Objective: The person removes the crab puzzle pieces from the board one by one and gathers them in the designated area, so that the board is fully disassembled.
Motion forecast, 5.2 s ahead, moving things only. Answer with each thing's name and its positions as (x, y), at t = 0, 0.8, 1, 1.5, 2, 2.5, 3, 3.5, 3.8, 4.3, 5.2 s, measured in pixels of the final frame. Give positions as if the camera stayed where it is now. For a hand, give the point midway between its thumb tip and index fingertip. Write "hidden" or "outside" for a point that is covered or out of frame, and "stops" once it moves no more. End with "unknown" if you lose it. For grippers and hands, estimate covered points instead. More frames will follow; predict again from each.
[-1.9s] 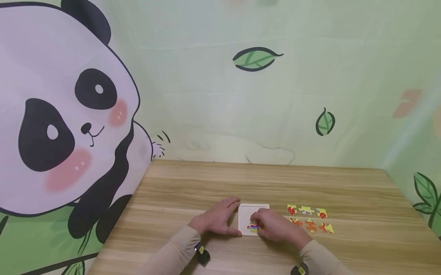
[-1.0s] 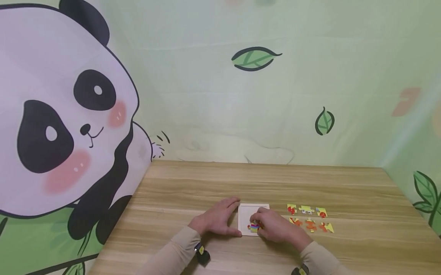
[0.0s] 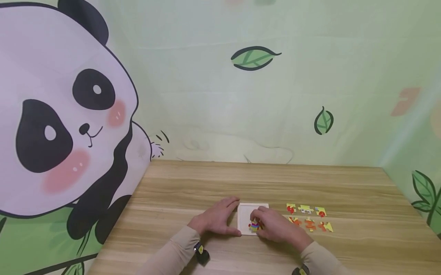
puzzle piece with rainbow stripes: (254, 226) (255, 224) (255, 223) (259, 217) (265, 215) (274, 215) (285, 219) (296, 222) (300, 224) (304, 229) (311, 235)
right hand: (249, 220) (249, 218) (249, 217) (251, 213) (258, 210) (266, 209) (277, 211) (286, 215) (287, 216) (293, 221) (300, 227)

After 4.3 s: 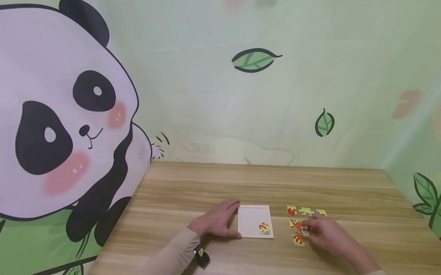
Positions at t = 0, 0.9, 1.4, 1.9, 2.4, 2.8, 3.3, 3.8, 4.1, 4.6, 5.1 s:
puzzle piece with rainbow stripes: (305, 231) (312, 238) (314, 242) stops
right hand: (294, 223) (301, 229) (302, 233) (303, 234) (305, 237) (304, 236) (300, 231) (287, 224) (280, 223) (269, 221) (261, 221)

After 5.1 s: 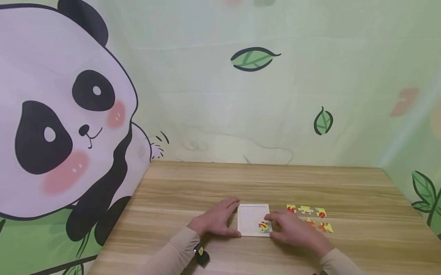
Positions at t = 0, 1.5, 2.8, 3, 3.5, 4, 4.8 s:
yellow corner puzzle piece with red claw: (264, 227) (265, 226) (275, 218) (282, 218) (299, 219) (314, 226) hidden
right hand: (261, 219) (255, 222) (265, 213) (270, 212) (285, 214) (300, 221) unknown

